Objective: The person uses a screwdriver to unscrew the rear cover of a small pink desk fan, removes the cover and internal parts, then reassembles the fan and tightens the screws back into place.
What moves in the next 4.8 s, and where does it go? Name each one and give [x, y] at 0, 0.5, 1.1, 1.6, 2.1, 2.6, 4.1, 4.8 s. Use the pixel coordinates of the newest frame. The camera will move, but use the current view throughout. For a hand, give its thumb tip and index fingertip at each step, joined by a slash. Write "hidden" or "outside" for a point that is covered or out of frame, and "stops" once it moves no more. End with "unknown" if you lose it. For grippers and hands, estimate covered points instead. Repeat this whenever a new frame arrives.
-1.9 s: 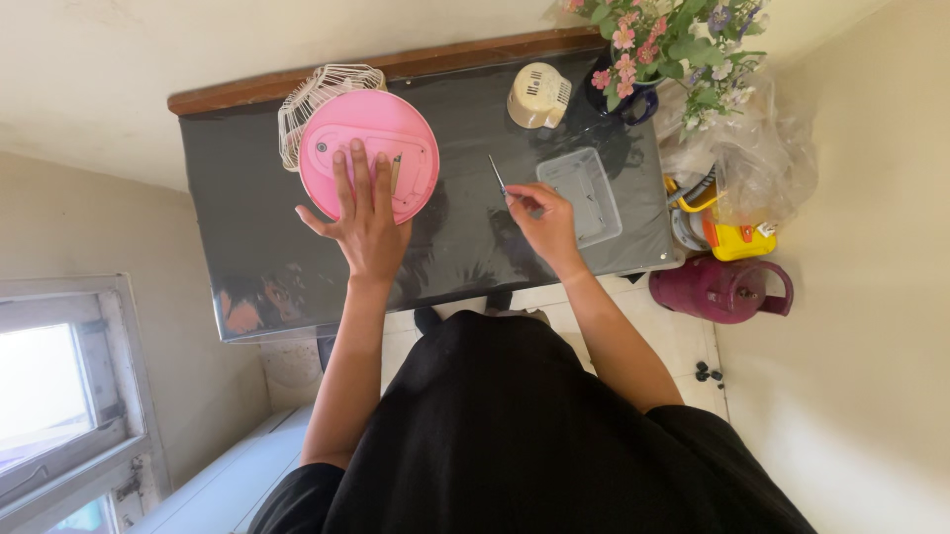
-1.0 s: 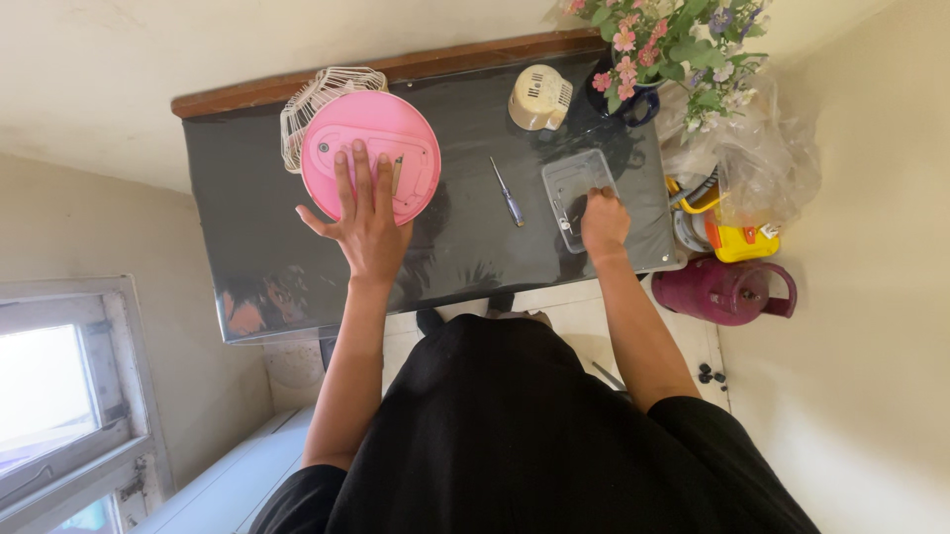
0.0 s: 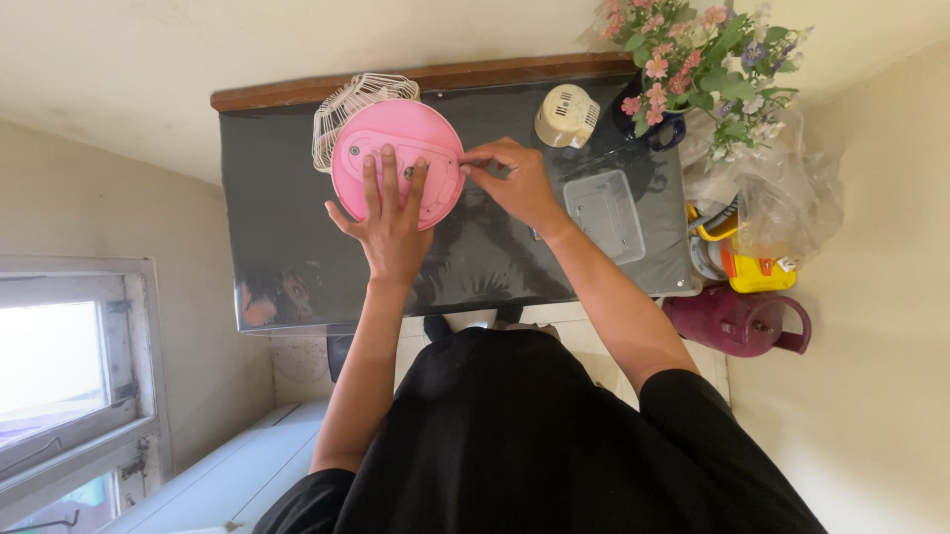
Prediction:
purple-handled screwdriver: [535, 220] [535, 220] [535, 220] [530, 210] [526, 200] [522, 190] [477, 166] [462, 169]
left hand: [416, 206]/[421, 160] [415, 195]/[421, 155] [422, 191]/[424, 150] [426, 183]/[434, 149] [418, 178]/[429, 145] [420, 180]/[429, 147] [412, 180]/[426, 145] [411, 180]/[425, 147]
right hand: [467, 171]/[463, 156] [459, 169]/[453, 149] [459, 162]/[459, 154] [453, 156]/[459, 145] [449, 160]/[452, 148] [507, 186]/[511, 171] [490, 174]/[495, 153] [468, 174]/[479, 150]

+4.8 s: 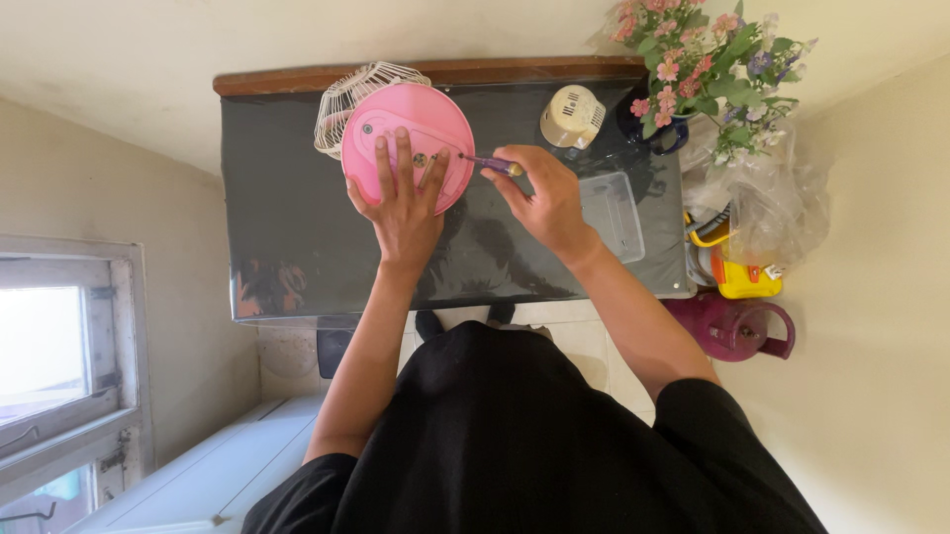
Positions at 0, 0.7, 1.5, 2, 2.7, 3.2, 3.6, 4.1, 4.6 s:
purple-handled screwdriver: [491, 163] [497, 148] [496, 141] [498, 139] [490, 143] [492, 149] [481, 150] stops
right hand: [487, 173]/[500, 150] [483, 145]/[508, 131] [492, 139]/[508, 110] [506, 145]/[514, 108] [489, 145]/[510, 82] [495, 154]/[507, 117] [493, 158]/[495, 123] [492, 159]/[498, 124] [496, 157]/[499, 134]

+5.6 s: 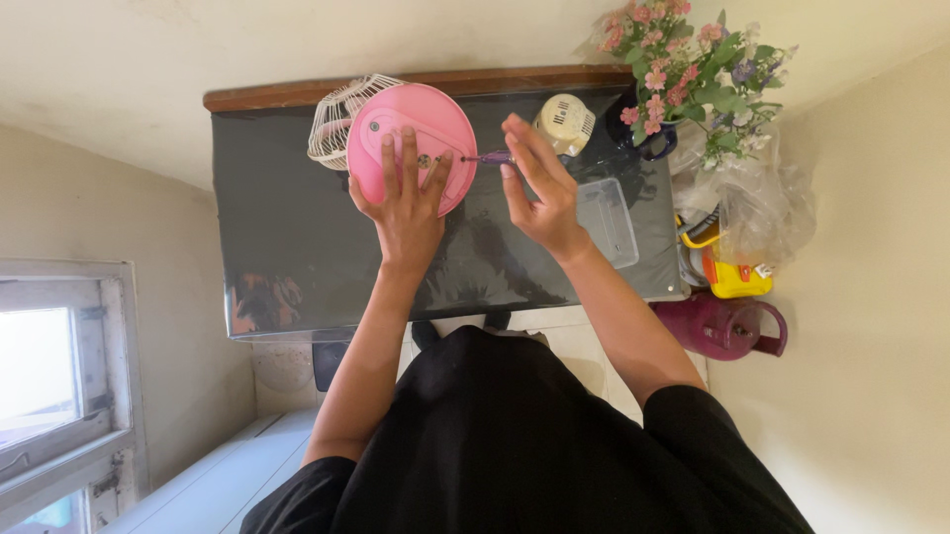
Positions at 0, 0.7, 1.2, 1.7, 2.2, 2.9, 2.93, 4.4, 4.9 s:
right hand: [508, 165]/[509, 139] [496, 160]/[497, 133] [499, 158]/[494, 130] [494, 161]/[504, 137] [497, 159]/[498, 130] [492, 153]/[493, 127] [491, 153]/[493, 128] [487, 164]/[498, 147] [501, 161]/[516, 152]

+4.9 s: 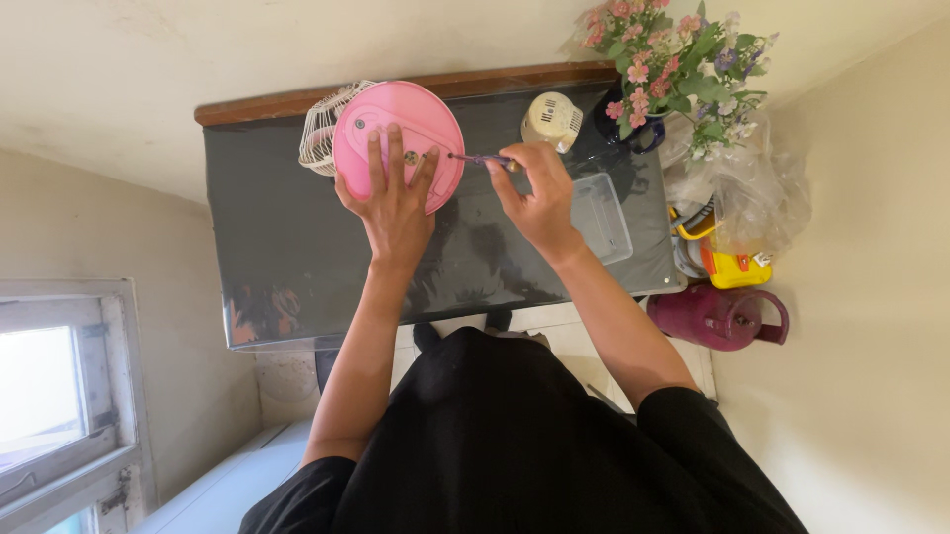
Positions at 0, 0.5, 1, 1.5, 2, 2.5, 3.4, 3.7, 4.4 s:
small pink desk fan with white wire cage: [392, 144] [389, 147] [378, 152] [369, 149] [362, 147] [370, 142] [390, 129] [389, 130] [383, 132]
purple-handled screwdriver: [484, 159] [513, 167] [496, 200] [481, 204] [470, 193] stops
small metal screw: [450, 154] [420, 139] stops
small metal screw: hidden hidden hidden hidden hidden hidden [471, 163] [434, 160] [406, 171]
left hand: [419, 183]/[434, 150] [409, 187]/[427, 154] [402, 193]/[416, 160] [389, 191]/[404, 158] [388, 188]/[395, 153] [415, 200]/[377, 132] [405, 171]/[404, 131] [402, 164]/[403, 128] [397, 171]/[397, 139]
right hand: [492, 163]/[506, 154] [527, 187]/[535, 186] [494, 227]/[491, 201] [484, 234]/[481, 211] [506, 218]/[508, 202] [527, 196]/[529, 186] [469, 157]/[465, 151] [429, 160]/[427, 151] [409, 177]/[404, 168]

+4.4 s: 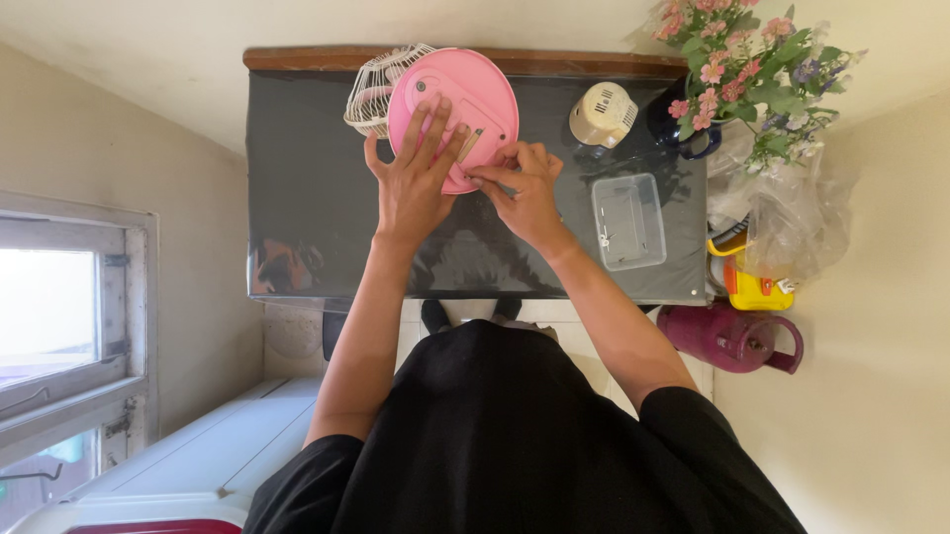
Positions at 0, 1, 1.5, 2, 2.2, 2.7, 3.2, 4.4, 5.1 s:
small pink desk fan with white wire cage: [445, 116] [447, 119] [446, 118] [446, 116] [447, 117] [451, 119] [453, 121] [459, 122] [464, 124]
purple-handled screwdriver: [561, 225] [561, 225] [561, 225] [561, 225] [542, 193] [559, 174] [548, 176] [528, 187] [514, 189]
small metal screw: [466, 175] [466, 181] [466, 181] [473, 181] [473, 181] [473, 181] [473, 181] [473, 181] [486, 184]
left hand: [455, 174]/[466, 129] [457, 170]/[468, 131] [457, 171]/[467, 131] [451, 179]/[466, 132] [453, 177]/[468, 134] [456, 179]/[471, 135] [460, 178]/[475, 135] [472, 180]/[480, 134] [475, 185]/[487, 138]
right hand: [473, 186]/[468, 173] [470, 202]/[468, 179] [475, 204]/[468, 178] [520, 186]/[536, 150] [534, 204]/[539, 176] [557, 178]/[563, 165] [558, 178]/[563, 169] [531, 190]/[542, 182] [495, 195]/[513, 177]

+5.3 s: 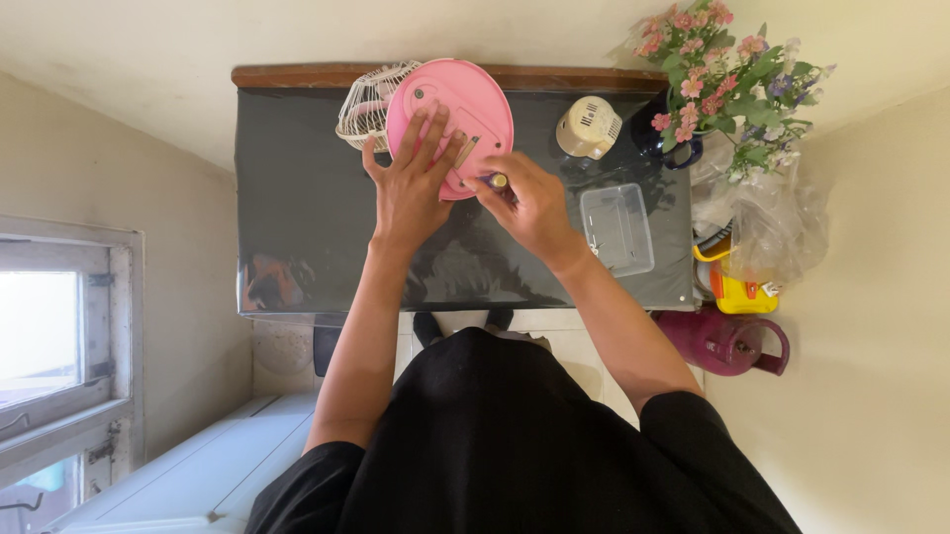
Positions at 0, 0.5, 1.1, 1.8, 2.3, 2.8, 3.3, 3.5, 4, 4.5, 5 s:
left hand: [448, 186]/[462, 139] [457, 186]/[462, 139] [451, 188]/[464, 142] [454, 190]/[467, 140] [467, 190]/[470, 137] [457, 192]/[468, 139] stops
right hand: [469, 183]/[483, 165] [479, 193]/[479, 161] [483, 180]/[500, 149] [484, 182]/[489, 164] [481, 186]/[484, 169] [487, 189]/[496, 163] [490, 196]/[495, 171] [490, 187]/[499, 165] [493, 190]/[497, 169] [498, 182]/[512, 157] [513, 195]/[526, 172]

